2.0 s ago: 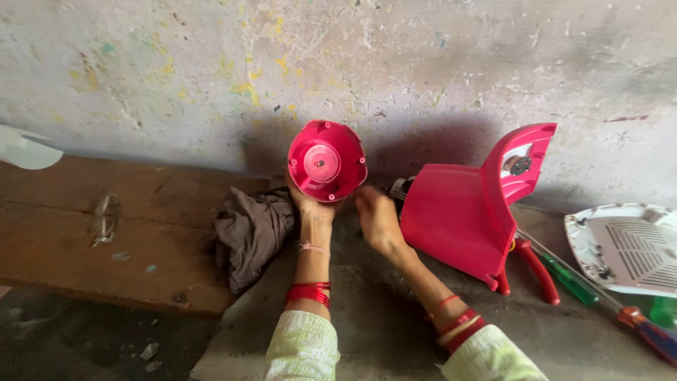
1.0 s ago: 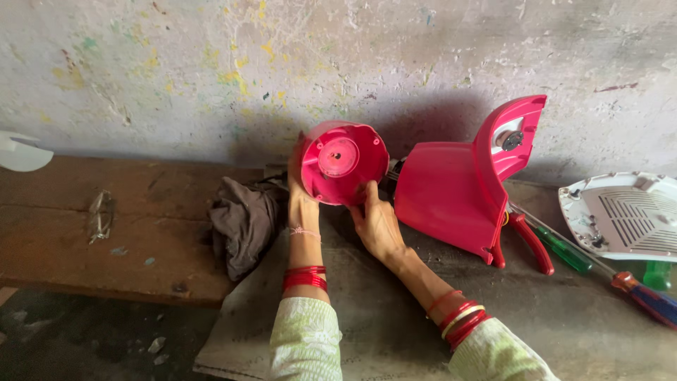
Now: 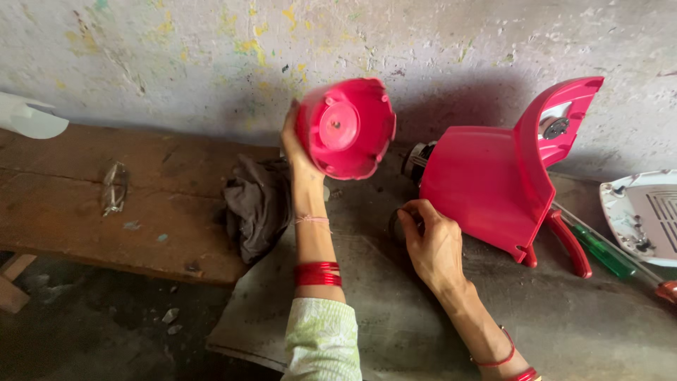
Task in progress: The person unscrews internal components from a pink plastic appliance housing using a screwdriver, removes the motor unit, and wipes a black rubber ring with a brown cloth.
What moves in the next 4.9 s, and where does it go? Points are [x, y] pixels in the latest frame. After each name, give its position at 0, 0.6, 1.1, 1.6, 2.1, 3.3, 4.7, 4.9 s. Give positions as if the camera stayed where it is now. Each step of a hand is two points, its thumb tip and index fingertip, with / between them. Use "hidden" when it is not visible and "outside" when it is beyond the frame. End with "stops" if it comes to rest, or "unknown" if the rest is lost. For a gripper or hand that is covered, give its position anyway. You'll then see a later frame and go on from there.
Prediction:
round pink plastic cover: [346, 129] [364, 152] [336, 164] stops
black rubber ring: [401, 223] [409, 222] [407, 192] [411, 191] [397, 194] [356, 202] [354, 164] hidden
brown cloth: [257, 204] [257, 204] [257, 204] [257, 204] [257, 204] [380, 141] [394, 189] [370, 194]
left hand: [294, 110]/[310, 107] [317, 126]/[324, 131] [370, 105]/[368, 103] [395, 179]/[401, 181] [382, 183]/[389, 183] [359, 173]/[362, 175] [322, 127]/[351, 121] [332, 125]/[374, 113]
right hand: [402, 214]/[408, 208] [409, 213]/[411, 202] [425, 205]/[428, 180] [427, 200]/[429, 176] [407, 194]/[407, 179] [440, 85]/[451, 73] [428, 145]/[431, 121] [384, 157]/[388, 133]

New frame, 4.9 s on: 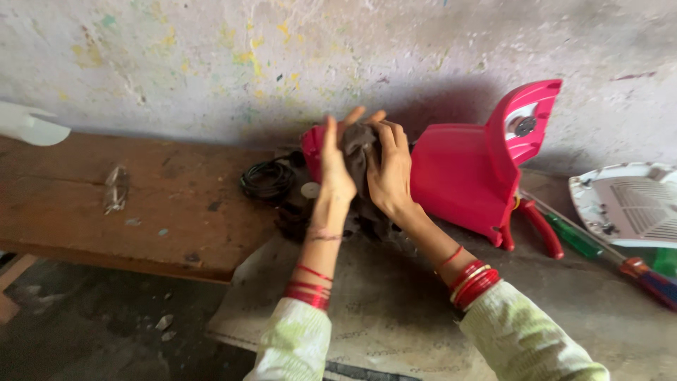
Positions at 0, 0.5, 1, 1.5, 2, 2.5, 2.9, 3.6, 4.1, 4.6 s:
brown cloth: [360, 180] [359, 178] [370, 166] [375, 169] [379, 186] [378, 187] [361, 180] [359, 172] [348, 197] [372, 181]
left hand: [325, 120]/[363, 110] [324, 121]/[367, 107] [366, 125]/[389, 124] [366, 127]/[389, 127] [361, 130]/[387, 127] [356, 127]/[386, 122] [318, 128]/[369, 108] [336, 125]/[360, 105] [326, 122]/[359, 103] [353, 130]/[383, 123]
right hand: [372, 148]/[375, 126] [365, 160]/[358, 132] [361, 203]/[357, 196] [349, 215]/[350, 211] [506, 120]/[506, 129] [419, 175]/[417, 160] [362, 166]/[355, 128] [367, 173]/[357, 140] [356, 197]/[345, 183] [381, 159]/[376, 135]

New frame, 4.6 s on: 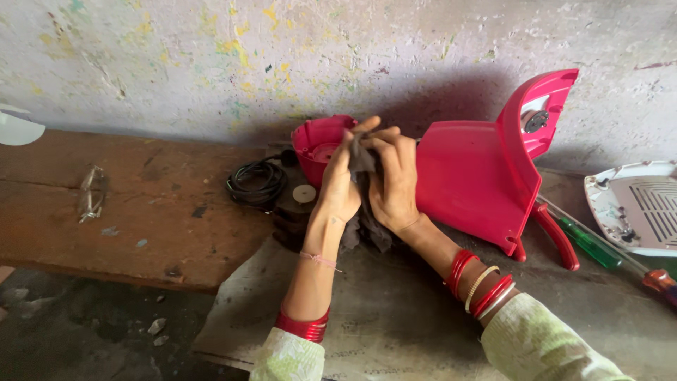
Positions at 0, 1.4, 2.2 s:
black rubber ring: hidden [349, 161] [342, 146]
brown cloth: [365, 190] [368, 180] [350, 185]
left hand: [342, 134]/[376, 125] [346, 136]/[370, 134] [312, 130]/[358, 123]
right hand: [374, 167]/[368, 141] [380, 151]/[383, 135] [355, 170]/[342, 153]

